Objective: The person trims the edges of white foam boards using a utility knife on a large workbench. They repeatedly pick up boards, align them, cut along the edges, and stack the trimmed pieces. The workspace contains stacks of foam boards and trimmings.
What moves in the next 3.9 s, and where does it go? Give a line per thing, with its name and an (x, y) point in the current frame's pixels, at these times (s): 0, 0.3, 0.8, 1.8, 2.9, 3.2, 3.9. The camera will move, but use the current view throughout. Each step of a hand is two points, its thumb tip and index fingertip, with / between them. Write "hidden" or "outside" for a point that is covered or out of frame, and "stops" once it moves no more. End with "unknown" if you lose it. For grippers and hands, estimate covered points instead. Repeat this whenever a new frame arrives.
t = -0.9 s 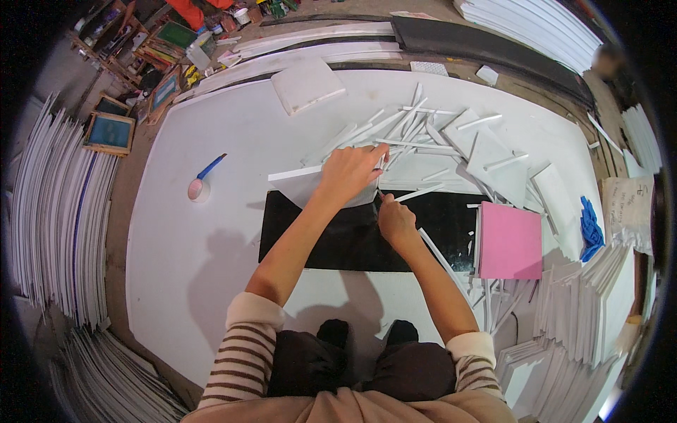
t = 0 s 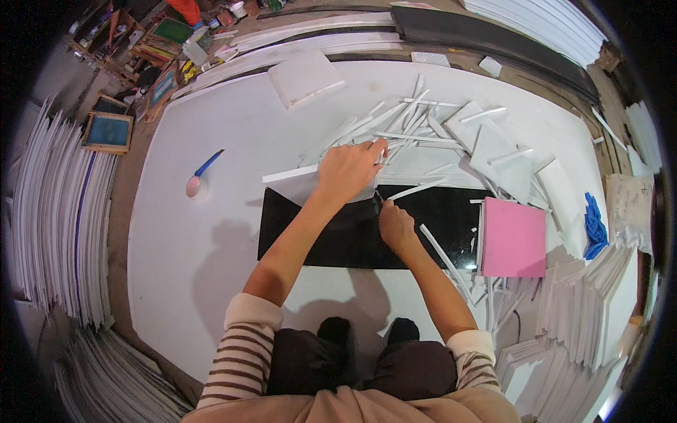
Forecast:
white foam board: (315, 184) (315, 181) (317, 187) (390, 148) (618, 341) outside (516, 387)
red utility knife: (381, 200) (378, 201) (404, 205) (412, 211) stops
left hand: (383, 168)/(380, 153) (384, 169)/(381, 155) (384, 174)/(379, 155) (337, 198)/(317, 173) (607, 290)/(623, 238) (544, 404)/(575, 380) (511, 371)/(537, 353)
right hand: (383, 207)/(388, 211) (380, 206)/(384, 207) (403, 217)/(412, 214) (454, 165)/(453, 155) (580, 417)/(587, 412) outside (497, 416)/(496, 421)

